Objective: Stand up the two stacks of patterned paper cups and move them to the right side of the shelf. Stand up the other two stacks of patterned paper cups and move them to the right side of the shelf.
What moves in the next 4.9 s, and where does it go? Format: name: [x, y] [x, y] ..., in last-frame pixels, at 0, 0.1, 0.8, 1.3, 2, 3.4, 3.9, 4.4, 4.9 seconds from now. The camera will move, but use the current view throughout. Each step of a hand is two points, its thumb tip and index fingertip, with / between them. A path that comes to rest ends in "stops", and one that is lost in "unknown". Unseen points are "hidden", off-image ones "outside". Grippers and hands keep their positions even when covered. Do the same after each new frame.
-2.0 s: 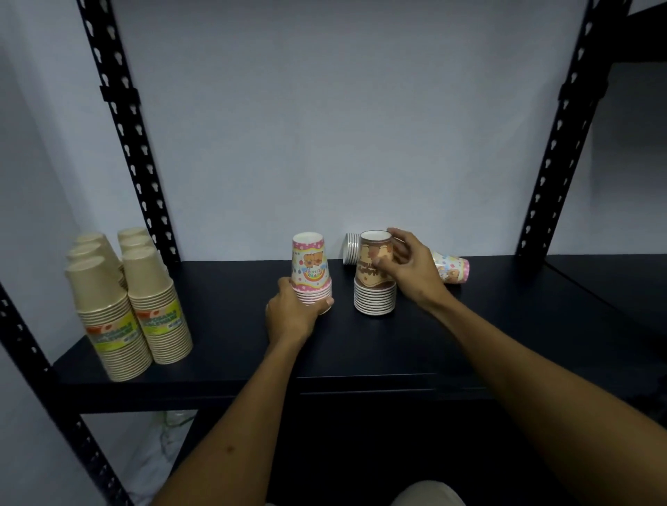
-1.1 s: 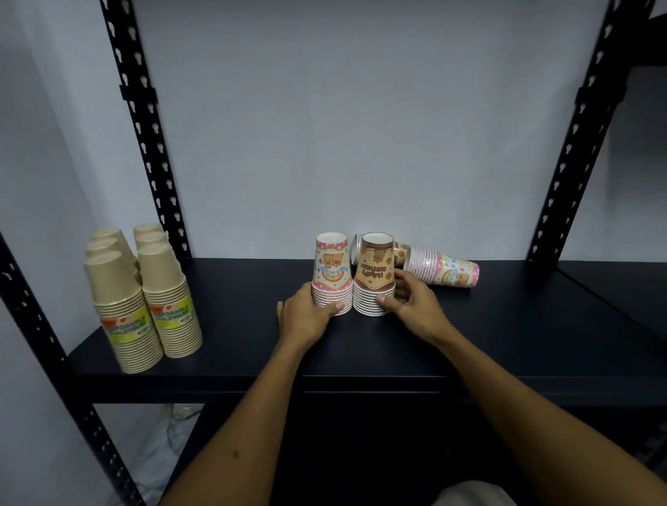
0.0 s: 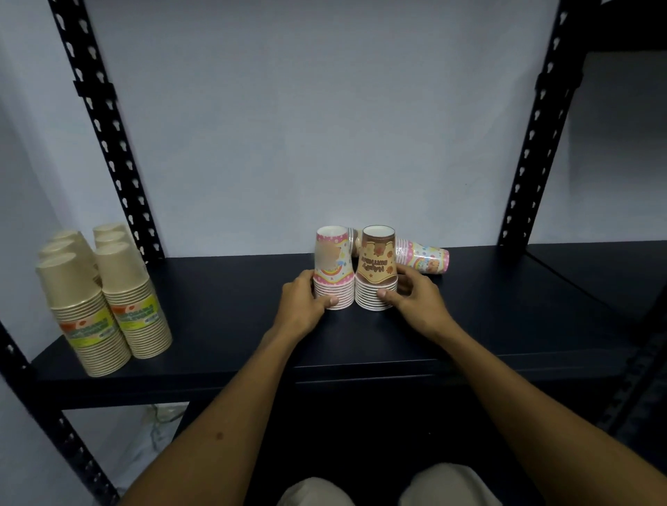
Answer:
pink patterned paper cup stack: [333, 267] [358, 267] [499, 262] [498, 261] [500, 262] [499, 255] stops
brown patterned paper cup stack: [377, 267] [401, 268] [553, 272] [551, 270] [552, 270] [549, 264] stops
pink patterned paper cup stack: [422, 258] [422, 258] [422, 258] [422, 258] [422, 258] [419, 257] [404, 256] [319, 252] [309, 246]
left hand: [336, 299]/[322, 273] [359, 300]/[345, 273] [492, 291]/[482, 265] [491, 291]/[476, 268] [493, 292]/[475, 275] [397, 264]/[407, 241] [378, 271]/[382, 241] [321, 277]/[308, 260] [309, 270]/[298, 254]
right hand: [378, 292]/[385, 264] [403, 294]/[409, 264] [550, 299]/[564, 273] [550, 297]/[563, 270] [552, 298]/[565, 271] [451, 309]/[453, 291] [432, 298]/[439, 303] [407, 292]/[415, 295] [370, 259]/[373, 230]

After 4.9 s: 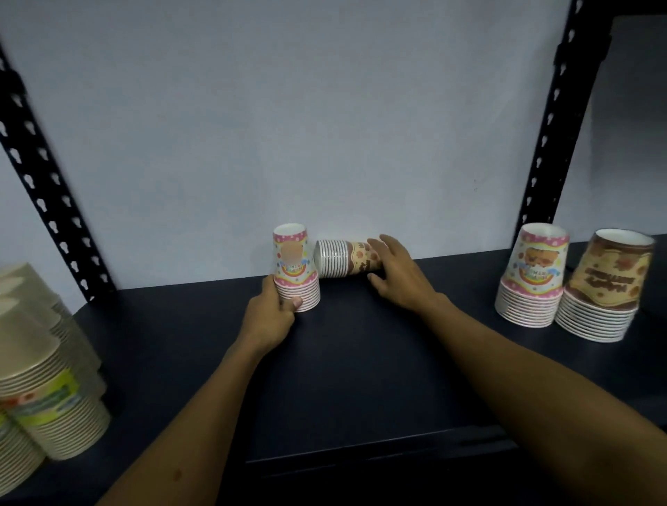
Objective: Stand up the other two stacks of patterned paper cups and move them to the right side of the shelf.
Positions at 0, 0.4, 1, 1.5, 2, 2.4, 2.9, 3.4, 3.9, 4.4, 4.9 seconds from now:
pink patterned paper cup stack: [296, 267] [296, 267] [297, 266] [300, 269] [302, 268] [314, 273] [419, 297] [538, 310] [545, 306] stops
brown patterned paper cup stack: [349, 258] [355, 261] [347, 267] [345, 267] [348, 263] [361, 269] [482, 300] [622, 323] [621, 318] [618, 318] [593, 326]
left hand: [298, 297]/[282, 277] [301, 296]/[285, 278] [302, 296]/[285, 276] [305, 303]/[289, 276] [306, 303]/[293, 275] [315, 309]/[302, 279] [416, 343]/[402, 305] [527, 358]/[506, 311] [536, 349]/[512, 308] [537, 350]/[513, 307] [469, 364]/[460, 328]
right hand: [371, 277]/[372, 241] [367, 276]/[377, 250] [348, 275]/[361, 241] [342, 300]/[350, 262] [347, 294]/[355, 260] [360, 300]/[367, 266] [478, 343]/[486, 299] [622, 373]/[641, 322] [629, 370]/[652, 321] [631, 371]/[653, 320] [591, 405]/[622, 357]

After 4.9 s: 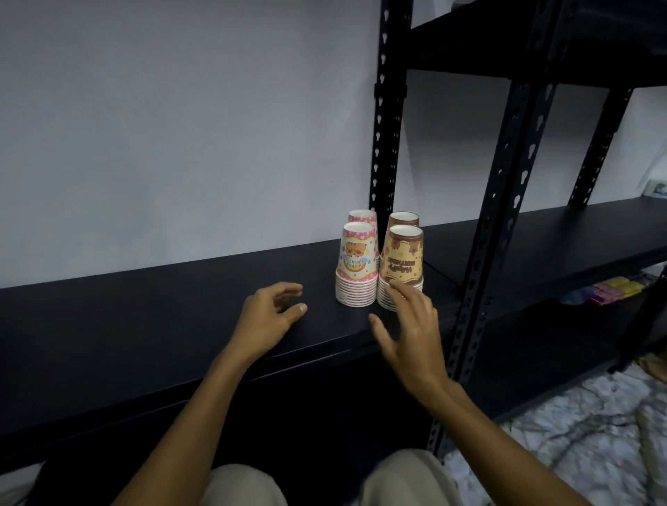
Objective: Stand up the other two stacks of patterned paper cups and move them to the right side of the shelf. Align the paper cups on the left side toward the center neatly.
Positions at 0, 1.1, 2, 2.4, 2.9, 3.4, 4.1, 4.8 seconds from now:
beige paper cup stack: hidden outside [101, 274] [115, 256] [114, 257] [114, 256] [112, 255] [68, 252]
beige paper cup stack: hidden outside [161, 268] [165, 251] stops
left hand: [306, 306]/[303, 284] outside [133, 309]/[116, 286] [139, 292]/[121, 272] [140, 294]/[126, 273] [140, 293]/[128, 275] [140, 292]/[128, 275] [40, 347]/[28, 326]
right hand: [372, 318]/[388, 286] outside [157, 306]/[171, 277] [160, 285]/[175, 263] [163, 285]/[174, 262] [164, 284]/[173, 262] [163, 286]/[173, 263] [142, 295]/[159, 268]

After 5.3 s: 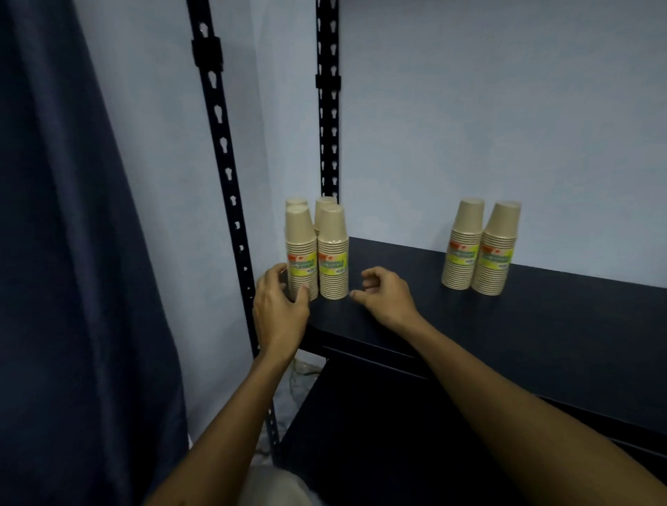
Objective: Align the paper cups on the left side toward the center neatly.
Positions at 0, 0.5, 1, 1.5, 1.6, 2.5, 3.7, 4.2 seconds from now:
beige paper cup stack: [302, 256] [303, 255] [377, 260] [460, 262] [463, 261] [466, 258] [473, 259] [476, 258]
beige paper cup stack: [333, 254] [335, 254] [411, 263] [499, 269] [501, 268] stops
left hand: [306, 284]/[287, 264] [308, 289]/[292, 267] [379, 291]/[368, 270] [454, 297]/[444, 272] [457, 295]/[446, 271] [462, 293]/[442, 283] [461, 298]/[448, 289] [460, 297]/[449, 292]
right hand: [349, 292]/[361, 272] [331, 291]/[341, 265] [404, 302]/[414, 276] [490, 309]/[503, 284] [491, 307]/[506, 282] [493, 301]/[510, 285] [498, 302]/[512, 287] [499, 302]/[512, 286]

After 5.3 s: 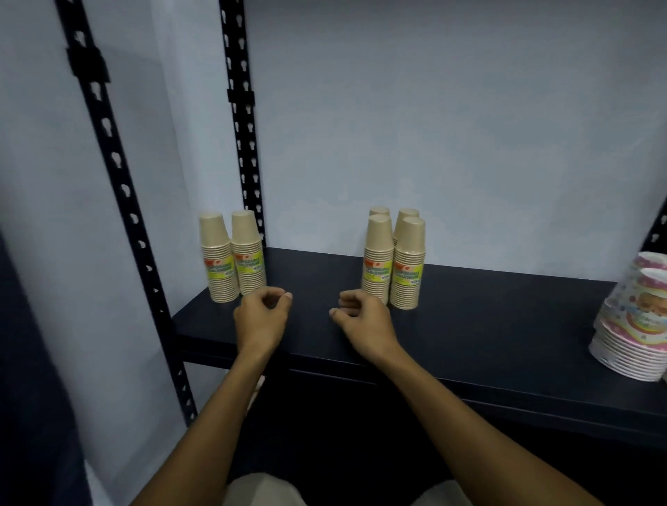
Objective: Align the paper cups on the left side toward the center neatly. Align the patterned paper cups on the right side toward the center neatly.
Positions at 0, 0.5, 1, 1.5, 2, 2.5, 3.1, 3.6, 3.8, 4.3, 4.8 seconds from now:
beige paper cup stack: [219, 258] [223, 258] [231, 262] [280, 278] [357, 284] [380, 280] stops
beige paper cup stack: [248, 254] [248, 254] [260, 258] [312, 278] [393, 286] [420, 284] stops
left hand: [288, 292]/[286, 292] [235, 290]/[201, 276] [239, 289]/[224, 270] [288, 312]/[275, 292] [365, 320]/[350, 297] [387, 315]/[371, 293] [384, 322]/[369, 296] [384, 319]/[369, 298] [384, 318]/[369, 298] [386, 320]/[364, 294] [455, 349]/[452, 350]
right hand: [331, 309]/[340, 292] [253, 285]/[275, 262] [256, 282]/[261, 261] [309, 311]/[317, 282] [387, 320]/[395, 290] [412, 315]/[424, 290] [415, 320]/[422, 294] [413, 319]/[420, 296] [414, 319]/[420, 296] [413, 320]/[421, 294] [497, 351]/[497, 330]

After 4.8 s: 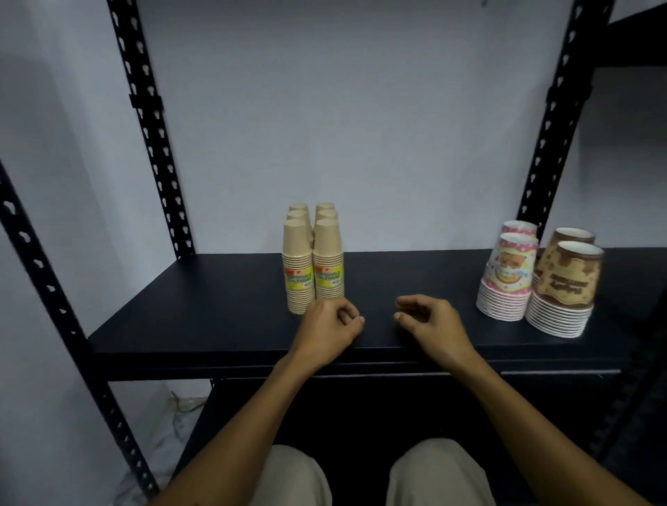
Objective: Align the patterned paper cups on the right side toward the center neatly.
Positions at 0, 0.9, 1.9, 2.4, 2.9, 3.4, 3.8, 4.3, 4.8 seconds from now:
pink patterned paper cup stack: [510, 276] [505, 276] [383, 251] [373, 245] stops
brown patterned paper cup stack: [566, 289] [561, 288] [424, 254] [407, 246] stops
left hand: [361, 320]/[359, 322] [508, 306]/[486, 270] [389, 274]/[369, 261] [379, 269]/[360, 260] [377, 270]/[355, 261] [373, 271]/[353, 262] [373, 270]/[352, 260] [372, 272]/[341, 257] [400, 280]/[378, 255]
right hand: [395, 315]/[395, 298] [555, 315]/[583, 292] [426, 277]/[435, 256] [414, 268]/[416, 246] [405, 264]/[413, 245] [403, 268]/[413, 247] [402, 268]/[411, 246] [402, 267]/[410, 248] [443, 270]/[460, 257]

